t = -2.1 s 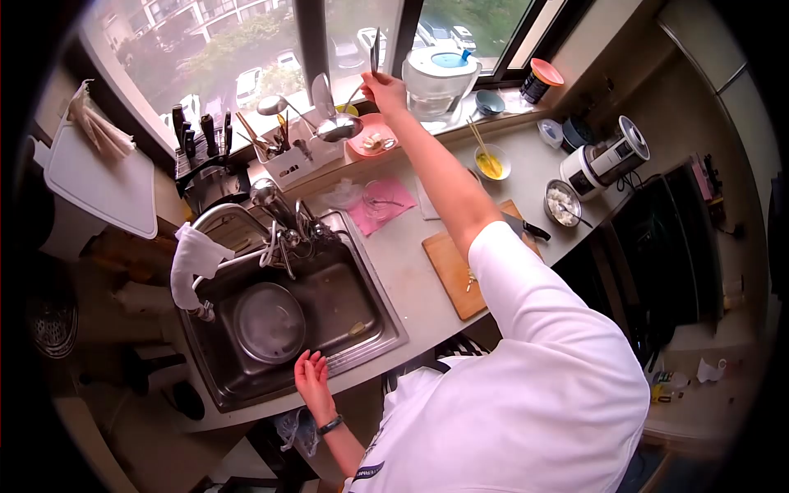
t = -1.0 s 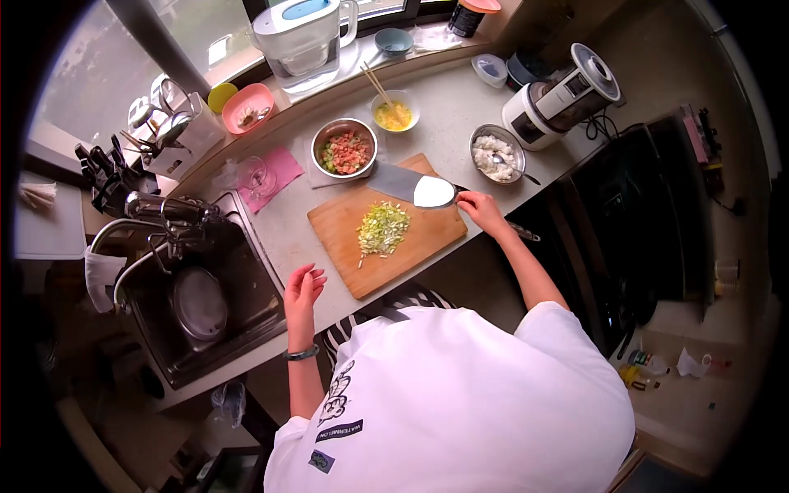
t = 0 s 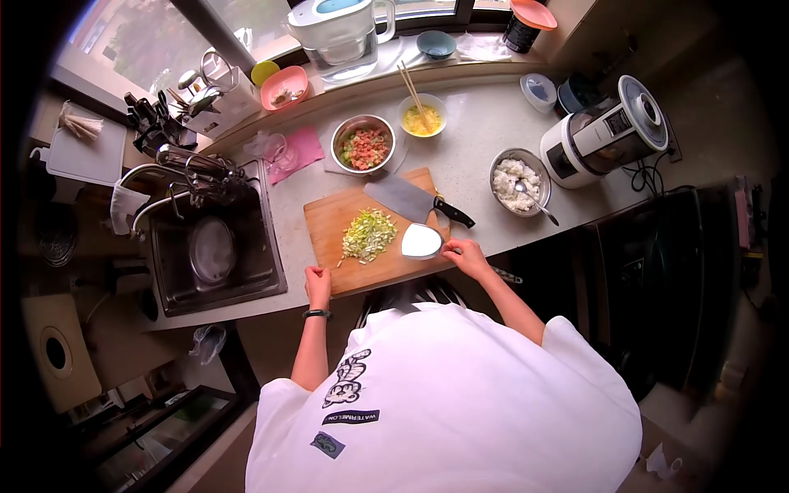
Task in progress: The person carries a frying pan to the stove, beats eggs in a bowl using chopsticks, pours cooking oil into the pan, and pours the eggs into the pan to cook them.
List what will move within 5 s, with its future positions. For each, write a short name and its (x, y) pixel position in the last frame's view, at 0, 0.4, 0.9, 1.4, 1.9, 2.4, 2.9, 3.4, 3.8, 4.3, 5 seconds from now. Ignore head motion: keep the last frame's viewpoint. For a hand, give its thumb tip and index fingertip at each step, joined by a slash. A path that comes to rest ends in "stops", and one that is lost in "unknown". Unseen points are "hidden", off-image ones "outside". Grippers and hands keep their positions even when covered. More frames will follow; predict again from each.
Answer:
metal spatula: (449, 250) (446, 243) (450, 183) (443, 184) stops
black-handled cleaver: (413, 201) (413, 201) (413, 201) (413, 201) (397, 202) (393, 215) (378, 223) (378, 226) (383, 227) (382, 233) (383, 238)
chopped green onions: (369, 234) (369, 234) (369, 234) (369, 234) (369, 234) (369, 234) (349, 231) (352, 220) (358, 216) (365, 226) (372, 232)
left hand: (327, 269)/(320, 270) (314, 270)/(307, 270) (309, 276)/(310, 272) (303, 291)/(304, 286) (304, 290)/(305, 285) (320, 263)/(302, 254) (346, 232)/(322, 227) (362, 218)/(342, 211) (370, 216)/(351, 208) (344, 220)/(331, 211) (283, 248)/(303, 226)
right hand: (444, 254)/(446, 249) (440, 247)/(440, 245) (433, 181)/(437, 177) (430, 186)/(435, 182) (433, 220)/(434, 203) (428, 243)/(429, 225) (410, 255)/(410, 237) (404, 261)/(403, 239) (405, 262)/(404, 239) (409, 257)/(415, 239) (392, 221)/(394, 219)

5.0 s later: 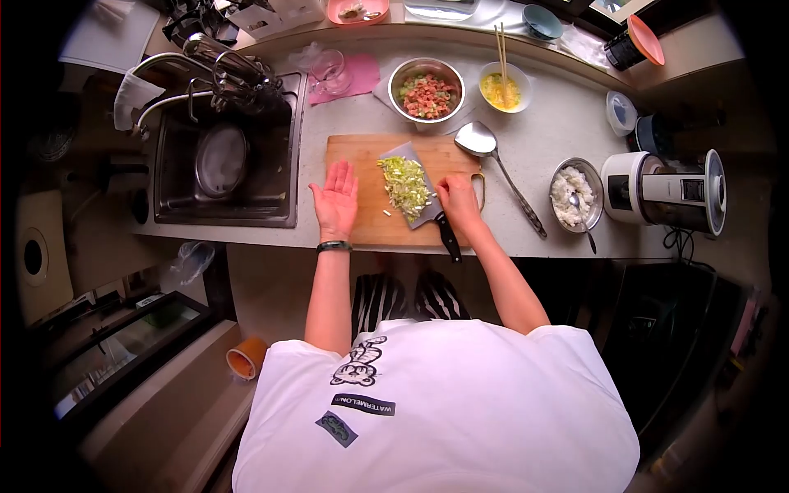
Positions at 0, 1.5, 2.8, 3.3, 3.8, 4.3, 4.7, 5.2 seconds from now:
white bowl of eggs: (504, 89) (504, 89) (505, 89) (516, 120) (515, 285) (508, 389) (511, 417) (517, 429)
pair of wooden chopsticks: (502, 59) (502, 59) (549, 93) (584, 140) (559, 330) (528, 416) (527, 442) (531, 464)
left hand: (307, 182)/(337, 163) (387, 157)/(388, 161) (497, 102)/(496, 90) (500, 120)/(502, 117) (502, 276)/(508, 266) (501, 385)/(510, 367) (503, 417)/(511, 398) (509, 431)/(515, 414)
right hand: (439, 188)/(443, 187) (550, 190)/(552, 186) (552, 82)/(547, 85) (592, 131)/(585, 130) (577, 329)/(569, 321) (543, 422)/(539, 415) (539, 449)/(535, 442) (541, 471)/(539, 467)

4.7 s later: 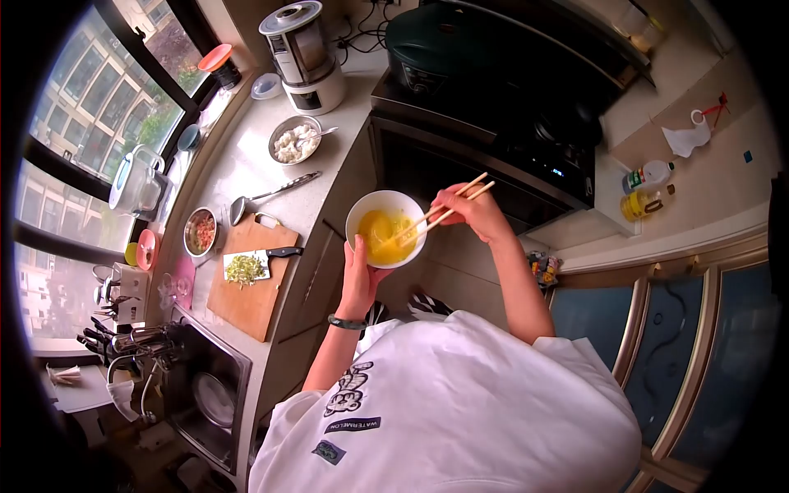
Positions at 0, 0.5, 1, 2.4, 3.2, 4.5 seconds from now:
white bowl of eggs: (386, 229) (424, 223) (423, 223) (451, 201) (517, 146) (546, 140)
pair of wooden chopsticks: (441, 211) (497, 206) (494, 191) (506, 186) (529, 189) (561, 182)
left hand: (358, 238)/(366, 227) (395, 233)/(399, 224) (394, 231)/(400, 223) (428, 206)/(433, 203) (507, 163)/(494, 153) (536, 159)/(519, 152)
right hand: (442, 195)/(436, 201) (488, 190)/(486, 193) (487, 175)/(479, 182) (500, 184)/(495, 186) (605, 167)/(607, 158) (658, 195)/(656, 199)

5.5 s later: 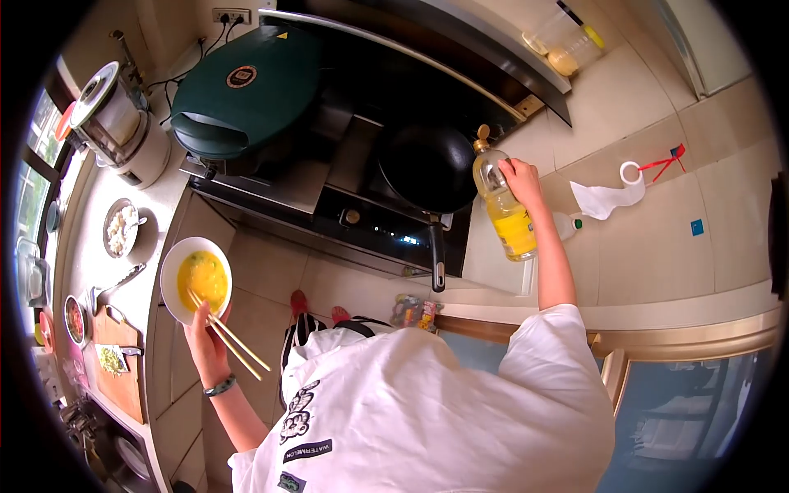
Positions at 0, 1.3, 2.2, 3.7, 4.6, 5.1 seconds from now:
white bowl of eggs: (197, 281) (195, 279) (198, 285) (254, 299) (233, 293) (233, 282)
pair of wooden chopsticks: (229, 335) (227, 331) (229, 337) (274, 357) (261, 355) (258, 343)
yellow cooking oil bottle: (503, 201) (497, 202) (502, 203) (529, 256) stops
black frying pan: (430, 169) (430, 169) (430, 169) (430, 169) (443, 165) (452, 179)
left hand: (203, 304)/(194, 289) (201, 300)/(194, 286) (203, 306)/(197, 293) (261, 326)/(248, 305) (240, 321)/(229, 301) (238, 311)/(231, 292)
right hand: (501, 161)/(510, 172) (488, 160)/(498, 169) (493, 163)/(501, 169) (536, 261)/(539, 260) (435, 244)/(440, 248) (439, 269)/(442, 268)

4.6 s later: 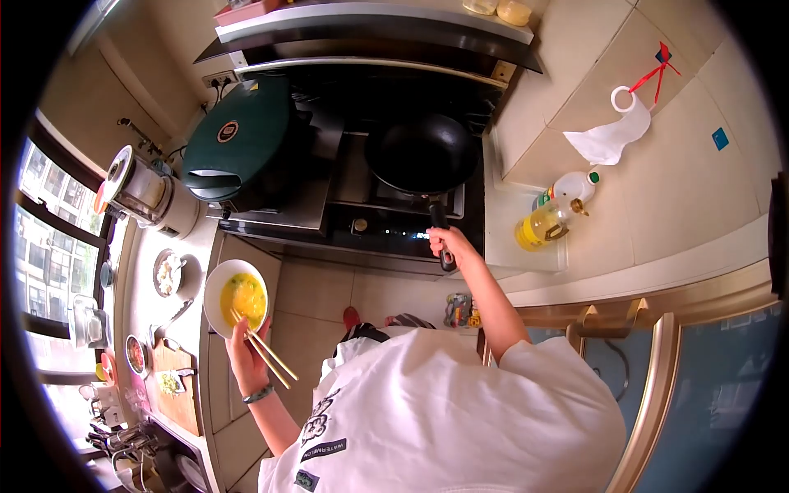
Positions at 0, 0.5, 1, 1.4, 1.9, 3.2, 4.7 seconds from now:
white bowl of eggs: (237, 299) (236, 290) (235, 296) (238, 297) (244, 304) (214, 357) (253, 356)
pair of wooden chopsticks: (264, 349) (261, 339) (260, 340) (265, 341) (275, 350) (219, 385) (275, 324)
black frying pan: (422, 154) (427, 165) (408, 162) (426, 164) (417, 165) (244, 339) (244, 339)
left hand: (241, 320)/(237, 307) (240, 312)/(238, 299) (239, 315)/(234, 302) (243, 315)/(242, 303) (250, 325)/(248, 312) (204, 372)/(209, 351) (220, 369)/(243, 347)
right hand: (427, 232)/(434, 235) (435, 256)/(440, 255) (432, 260)/(439, 262) (454, 248)/(462, 254) (428, 248)/(434, 252) (224, 389)/(216, 387) (262, 303)/(270, 312)

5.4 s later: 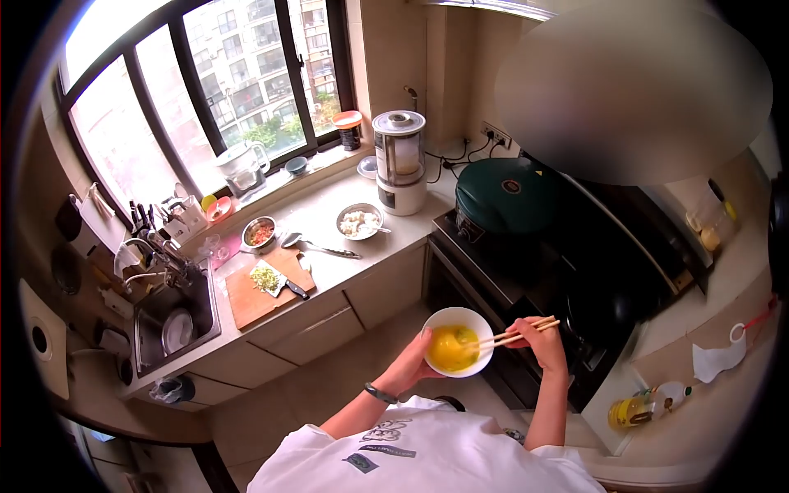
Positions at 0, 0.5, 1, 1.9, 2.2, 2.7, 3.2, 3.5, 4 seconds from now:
pair of wooden chopsticks: (512, 334) (508, 330) (518, 334) (515, 350) (519, 351) (527, 345) (523, 355) (524, 343) (520, 349)
right hand: (519, 320)/(512, 329) (523, 315)/(516, 321) (532, 319)/(522, 325) (526, 337)/(517, 343) (525, 338)/(517, 342) (536, 332)/(527, 336) (534, 335)/(527, 340) (533, 330)/(525, 334) (530, 335)/(522, 340)

